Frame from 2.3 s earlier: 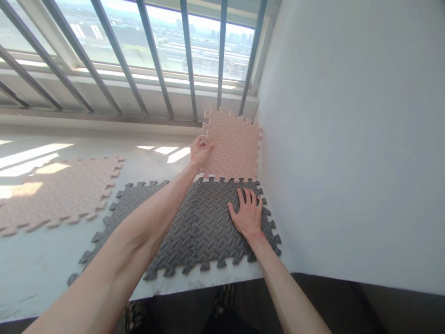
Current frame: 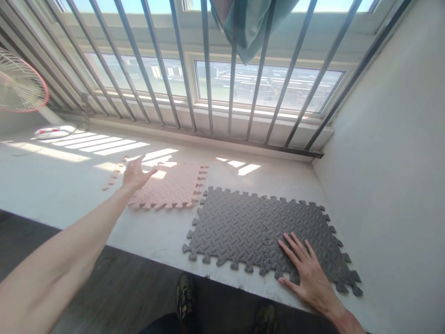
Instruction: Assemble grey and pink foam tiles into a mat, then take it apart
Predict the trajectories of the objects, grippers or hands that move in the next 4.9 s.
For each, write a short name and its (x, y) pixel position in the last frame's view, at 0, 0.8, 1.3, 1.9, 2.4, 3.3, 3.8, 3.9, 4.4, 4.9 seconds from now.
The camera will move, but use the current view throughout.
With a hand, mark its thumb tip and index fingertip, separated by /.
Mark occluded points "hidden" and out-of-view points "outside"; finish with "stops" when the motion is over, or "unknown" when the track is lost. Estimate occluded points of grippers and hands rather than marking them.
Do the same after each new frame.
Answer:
grey foam tile: (229, 228) (229, 228) (232, 226) (238, 222) (228, 217) (220, 216) (186, 180) (168, 171) (159, 187) (159, 187)
left hand: (161, 171)/(152, 161) (211, 222)/(207, 211) unknown
right hand: (280, 275)/(280, 242) (297, 282)/(292, 252) (275, 233)/(269, 219) (272, 233)/(267, 219) (275, 248)/(272, 227) (262, 227)/(255, 225) (232, 189)/(228, 188) (244, 197)/(242, 193) (325, 249)/(325, 237) (335, 260)/(346, 249)

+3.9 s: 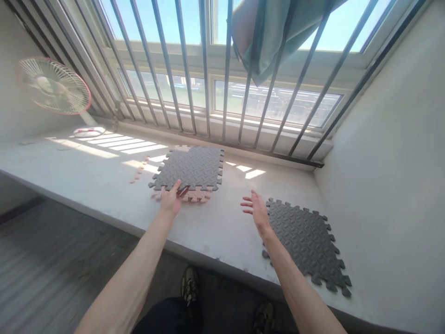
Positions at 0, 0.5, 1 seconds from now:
grey foam tile: (191, 169) (183, 181) (183, 181)
left hand: (184, 181)/(172, 177) (190, 199)/(177, 195) (276, 256)/(266, 233)
right hand: (253, 193)/(250, 191) (320, 244)/(321, 235) (329, 254)/(340, 247)

